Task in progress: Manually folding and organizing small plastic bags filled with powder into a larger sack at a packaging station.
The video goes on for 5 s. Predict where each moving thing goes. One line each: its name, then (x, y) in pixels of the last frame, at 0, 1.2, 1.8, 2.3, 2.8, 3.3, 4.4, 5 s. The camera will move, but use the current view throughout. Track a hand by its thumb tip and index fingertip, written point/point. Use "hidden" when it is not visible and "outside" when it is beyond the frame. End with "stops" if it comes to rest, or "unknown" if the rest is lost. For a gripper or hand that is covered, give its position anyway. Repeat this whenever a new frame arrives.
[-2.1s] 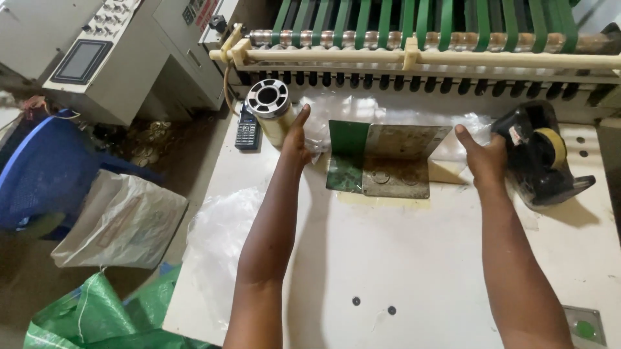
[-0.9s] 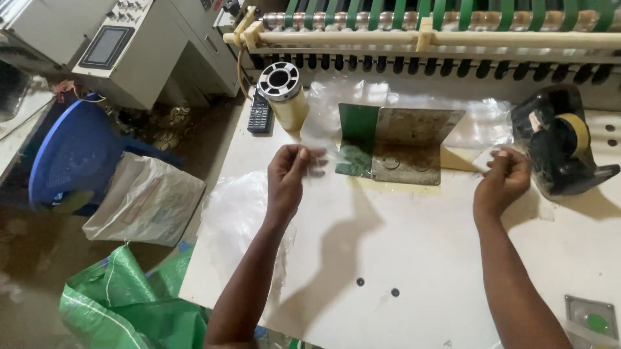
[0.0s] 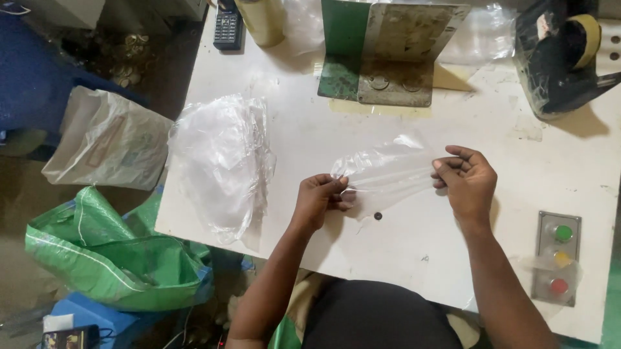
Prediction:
single clear plastic bag: (386, 176) (380, 181) (367, 189) (338, 214) (378, 203) (425, 165) (433, 166) (434, 161)
single clear plastic bag: hidden (480, 72) (491, 142) (439, 153) (439, 153) hidden hidden hidden
left hand: (348, 178)/(344, 185) (338, 178)/(337, 182) (323, 186)/(320, 185) (313, 212)/(317, 192) (366, 215)/(376, 193) (379, 182)/(377, 171) (383, 210)/(398, 194) (380, 212)/(397, 195)
right hand: (436, 165)/(447, 152) (496, 66)/(504, 64) (439, 183)/(450, 164) (377, 206)/(380, 170) (417, 202)/(412, 198) (465, 137)/(466, 132) (462, 150)/(462, 144) (511, 124)/(520, 109)

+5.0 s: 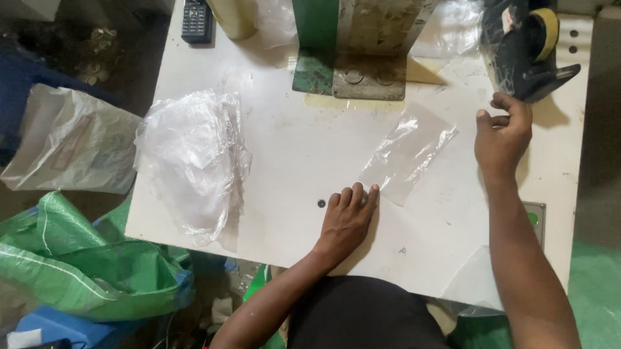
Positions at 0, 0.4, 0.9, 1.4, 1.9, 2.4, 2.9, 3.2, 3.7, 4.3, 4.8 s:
stack of clear plastic bags: (277, 21) (277, 21) (277, 21) (277, 21) outside (233, 95) (330, 214) (362, 200) (358, 200) stops
stack of clear plastic bags: (451, 29) (451, 29) (451, 29) (451, 29) (435, 10) (487, 150) (469, 152) stops
left hand: (358, 207)/(374, 189) (372, 209)/(376, 193) (280, 99)/(268, 101) outside (294, 8)/(284, 7) (234, 121)/(227, 116) (320, 195)/(323, 170) (341, 158)/(321, 140) (346, 245)/(319, 228) (299, 199)/(274, 178) (338, 209)/(304, 191)
right hand: (479, 117)/(487, 102) (404, 166)/(411, 143) (464, 93)/(498, 81) (431, 14)/(466, 11) (443, 46)/(451, 25) (425, 205)/(419, 165) (365, 183)/(351, 187) (361, 188)/(357, 190) (406, 211)/(425, 179) (356, 221)/(355, 193) (400, 211)/(409, 185)

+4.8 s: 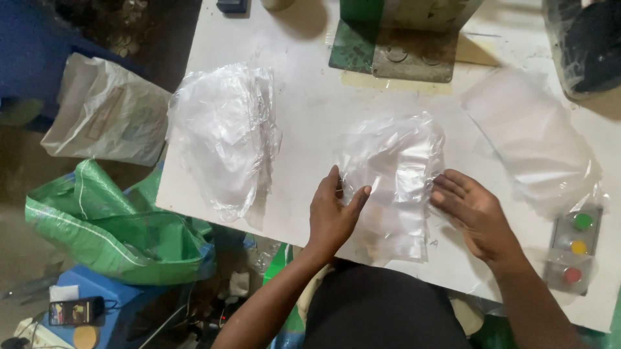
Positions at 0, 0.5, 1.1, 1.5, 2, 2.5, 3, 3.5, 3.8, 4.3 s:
stack of clear plastic bags: (390, 186) (417, 258) (388, 272) (387, 271) (383, 250) (411, 211) (423, 227) (509, 196) (421, 196) (428, 214)
clear plastic wrapper bag: hidden hidden hidden hidden hidden hidden hidden (387, 190) (414, 177) (412, 170)
left hand: (372, 191)/(334, 170) (379, 234)/(382, 217) (358, 263)/(354, 235) (366, 291)/(382, 245) (367, 259)/(363, 232) (221, 176)/(217, 181) (205, 177)/(206, 179) (366, 166)/(389, 178) (368, 177)/(371, 176) (380, 187)/(376, 185)
right hand: (437, 197)/(447, 171) (408, 240)/(401, 227) (406, 289)/(366, 262) (408, 287)/(379, 254) (390, 252)/(377, 222) (422, 212)/(420, 194) (436, 228)/(432, 212) (511, 209)/(531, 191) (423, 229)/(420, 200) (451, 226)/(448, 203)

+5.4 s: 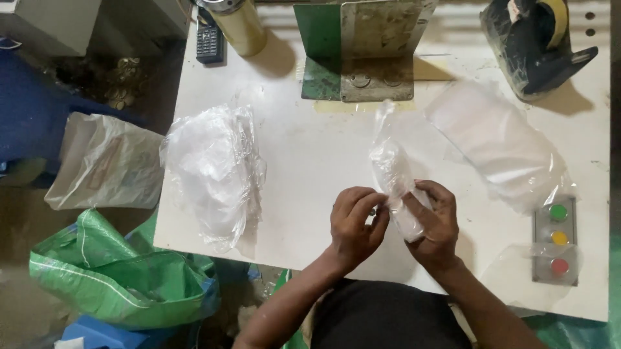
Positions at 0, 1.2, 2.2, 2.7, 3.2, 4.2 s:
stack of clear plastic bags: (398, 189) (357, 187) (361, 201) (391, 186) (387, 234) (344, 203)
clear plastic wrapper bag: (393, 160) (357, 187) (379, 200) (391, 186) (387, 234) hidden
left hand: (383, 198)/(387, 200) (384, 229)/(389, 230) (350, 210)/(346, 174) (375, 203)/(376, 200) (374, 217)/(368, 199) (334, 209)/(330, 210)
right hand: (401, 202)/(403, 190) (394, 184)/(380, 187) (309, 200)/(319, 156) (407, 197)/(410, 156) (396, 217)/(394, 204) (603, 45)/(591, 46)

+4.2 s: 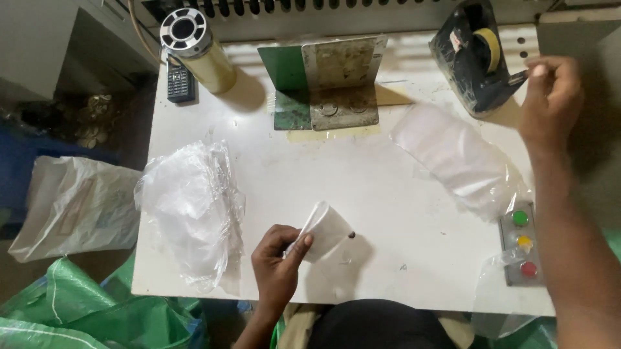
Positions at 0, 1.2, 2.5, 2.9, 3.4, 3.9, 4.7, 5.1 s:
stack of clear plastic bags: (322, 231) (350, 233) (291, 147) stops
stack of clear plastic bags: (456, 160) (456, 160) (339, 215) (370, 235) (381, 225) (373, 226) (368, 222) (375, 230)
single clear plastic bag: (505, 276) (505, 276) (512, 278) (415, 243) hidden hidden hidden hidden
left hand: (312, 238)/(308, 239) (335, 215)/(336, 214) (340, 212)/(340, 205) (370, 236)/(366, 226) (387, 217)/(378, 203) (363, 240)/(365, 238) (357, 222)/(345, 212) (304, 227)/(294, 211)
right hand: (527, 74)/(519, 74) (373, 231)/(377, 234) (485, 286)/(514, 264) (412, 245)/(409, 239) (388, 217)/(383, 214) (388, 246)/(382, 229) (365, 233)/(365, 218) (371, 237)/(368, 215)

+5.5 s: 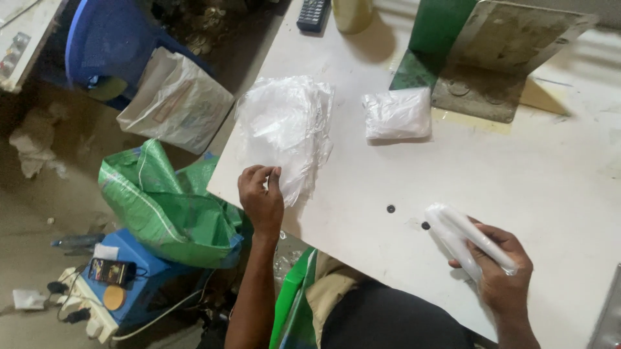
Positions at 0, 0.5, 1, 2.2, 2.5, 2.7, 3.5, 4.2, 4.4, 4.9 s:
stack of clear plastic bags: (466, 242) (558, 265) (495, 247) (463, 199) (456, 195) (440, 212) (468, 234) (443, 245) (445, 254) (428, 267)
clear plastic wrapper bag: hidden (467, 235) (474, 207) (459, 189) (457, 195) (441, 212) (489, 240) (442, 246) (444, 255) (428, 267)
left hand: (280, 168)/(277, 169) (436, 197)/(444, 221) (434, 216)/(428, 223) (491, 245)/(495, 243) (479, 254)/(489, 255) (461, 231)/(475, 214) (450, 235)/(462, 193) (429, 220)/(429, 212) (444, 239)/(444, 217) (427, 247)/(418, 244)
right hand: (468, 244)/(474, 231) (562, 270)/(575, 253) (498, 266)/(502, 232) (481, 220)/(482, 224) (503, 213)/(478, 214) (500, 220)/(483, 215) (430, 200)/(446, 169) (473, 256)/(480, 241) (464, 245)/(466, 233) (438, 248)/(445, 252)

